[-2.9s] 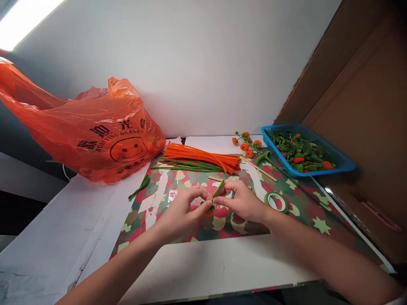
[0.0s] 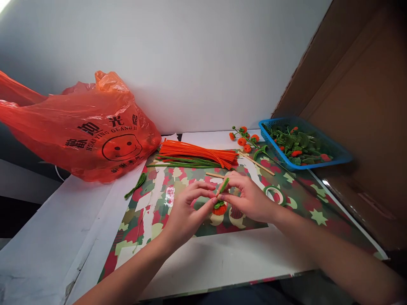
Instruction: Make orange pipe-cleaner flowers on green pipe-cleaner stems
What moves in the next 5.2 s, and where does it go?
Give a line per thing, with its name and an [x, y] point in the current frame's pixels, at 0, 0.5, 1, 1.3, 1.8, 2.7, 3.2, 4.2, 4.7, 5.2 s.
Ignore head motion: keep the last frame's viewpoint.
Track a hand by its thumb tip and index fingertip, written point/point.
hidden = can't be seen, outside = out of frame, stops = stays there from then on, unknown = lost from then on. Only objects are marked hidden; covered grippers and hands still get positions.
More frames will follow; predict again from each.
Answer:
orange pipe-cleaner flower with green stem: [219, 206] [218, 213] [217, 215] [217, 224] [213, 228] [210, 179] [209, 185] [207, 183] stops
left hand: [217, 198]/[219, 201] [220, 204]/[217, 211] [220, 208]/[215, 214] [221, 217]/[225, 223] [217, 221]/[217, 226] [215, 171]/[212, 178] [215, 178]/[213, 186] [212, 174]/[210, 183] [210, 172]/[206, 179] [213, 173]/[210, 179]
right hand: [218, 195]/[219, 199] [219, 200]/[218, 203] [219, 198]/[220, 203] [217, 206]/[217, 213] [215, 216]/[217, 213] [213, 166]/[217, 171] [211, 173]/[217, 176] [212, 172]/[212, 174] [210, 168]/[213, 174] [210, 166]/[212, 169]

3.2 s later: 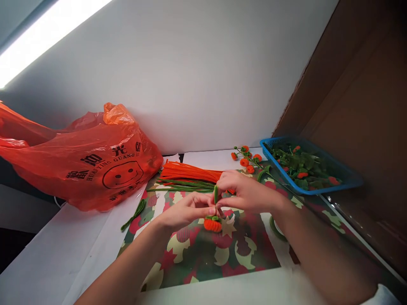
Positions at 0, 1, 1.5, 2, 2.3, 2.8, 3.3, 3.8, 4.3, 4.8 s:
orange pipe-cleaner flower with green stem: [213, 219] [210, 217] [211, 209] [212, 216] [208, 225] [206, 204] [206, 209] [206, 208] [208, 199] [211, 203]
left hand: [220, 212]/[217, 220] [216, 206]/[214, 216] [214, 201]/[210, 209] [217, 205]/[214, 212] [213, 213]/[213, 221] [211, 197]/[207, 206] [211, 199]/[211, 210] [211, 197]/[209, 210] [210, 196]/[206, 194] [211, 195]/[208, 202]
right hand: [215, 205]/[221, 208] [216, 202]/[216, 205] [214, 196]/[217, 203] [213, 197]/[216, 200] [211, 207]/[215, 210] [209, 193]/[210, 197] [210, 196]/[210, 199] [211, 193]/[213, 198] [211, 188]/[211, 192] [211, 188]/[212, 192]

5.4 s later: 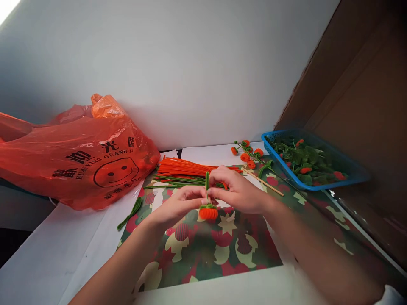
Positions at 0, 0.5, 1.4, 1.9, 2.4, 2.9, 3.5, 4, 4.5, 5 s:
orange pipe-cleaner flower with green stem: [208, 209] [209, 206] [205, 211] [205, 200] [207, 210] [204, 191] [204, 211] [202, 216] stops
left hand: [211, 202]/[209, 208] [212, 195]/[210, 203] [212, 197]/[212, 207] [210, 194]/[208, 200] [213, 199]/[211, 209] [203, 191]/[204, 201] [207, 195]/[207, 207] [211, 200]/[208, 212] [207, 202]/[208, 214] [206, 202]/[205, 212]
right hand: [208, 191]/[215, 198] [209, 190]/[213, 194] [210, 191]/[211, 195] [210, 189]/[210, 196] [214, 195]/[214, 197] [211, 188]/[210, 184] [209, 193]/[213, 194] [212, 199]/[213, 197] [212, 193]/[216, 201] [214, 197]/[216, 200]

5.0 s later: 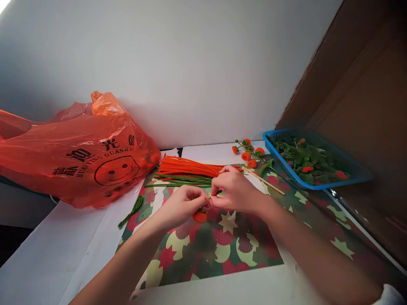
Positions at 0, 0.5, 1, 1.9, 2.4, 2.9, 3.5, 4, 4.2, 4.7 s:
orange pipe-cleaner flower with green stem: [200, 214] [203, 216] [203, 213] [212, 206] [212, 206] [213, 214] [208, 200] [205, 216] [207, 227] [204, 209]
left hand: [207, 200]/[206, 211] [210, 203]/[209, 215] [209, 199]/[207, 210] [215, 190]/[216, 198] [218, 192]/[216, 196] [221, 199]/[218, 204] [206, 189]/[207, 194] [216, 200]/[212, 206] [215, 209]/[211, 216] [215, 193]/[211, 202]
right hand: [215, 196]/[217, 198] [214, 204]/[217, 200] [206, 194]/[211, 186] [214, 185]/[216, 177] [211, 184]/[217, 174] [218, 190]/[215, 176] [213, 181]/[216, 172] [210, 195]/[216, 194] [213, 199]/[215, 196] [212, 185]/[214, 182]

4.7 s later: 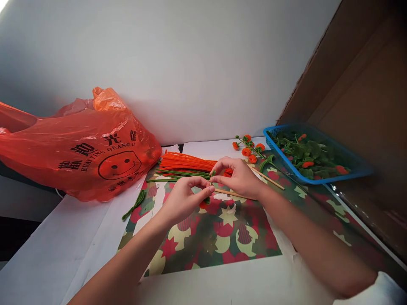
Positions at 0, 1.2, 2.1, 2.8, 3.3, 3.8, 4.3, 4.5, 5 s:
orange pipe-cleaner flower with green stem: [205, 202] [193, 210] [195, 208] [198, 229] [199, 194] [195, 218] [193, 207] [191, 206] [190, 213]
left hand: [215, 187]/[212, 195] [212, 190]/[208, 205] [212, 189]/[210, 205] [217, 214]/[211, 223] [214, 188]/[210, 197] [214, 199]/[216, 217] [212, 188]/[210, 202] [212, 190]/[211, 203] [211, 194]/[208, 205]
right hand: [212, 179]/[214, 177] [209, 188]/[214, 173] [209, 187]/[212, 190] [215, 204]/[216, 204] [213, 181]/[213, 185] [212, 192]/[213, 194] [213, 187]/[212, 189] [212, 186]/[212, 189] [213, 190]/[214, 193]

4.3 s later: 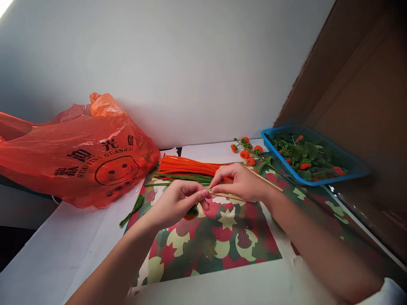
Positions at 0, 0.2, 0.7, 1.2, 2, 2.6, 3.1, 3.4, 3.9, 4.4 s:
orange pipe-cleaner flower with green stem: [191, 212] [189, 211] [189, 219] [200, 204] [210, 205] [210, 203] [213, 209] [217, 213] [220, 210] [222, 210]
left hand: [210, 192]/[209, 206] [210, 194]/[209, 207] [209, 199]/[207, 209] [207, 185]/[215, 196] [214, 196]/[215, 202] [211, 192]/[210, 200] [216, 194]/[213, 204] [221, 199]/[215, 208] [222, 196]/[219, 201] [222, 198]/[218, 204]
right hand: [211, 191]/[210, 193] [210, 190]/[210, 193] [212, 194]/[212, 197] [216, 183]/[222, 189] [219, 176]/[235, 183] [219, 176]/[233, 183] [223, 178]/[228, 184] [224, 182]/[225, 188] [222, 177]/[226, 184] [222, 177]/[226, 183]

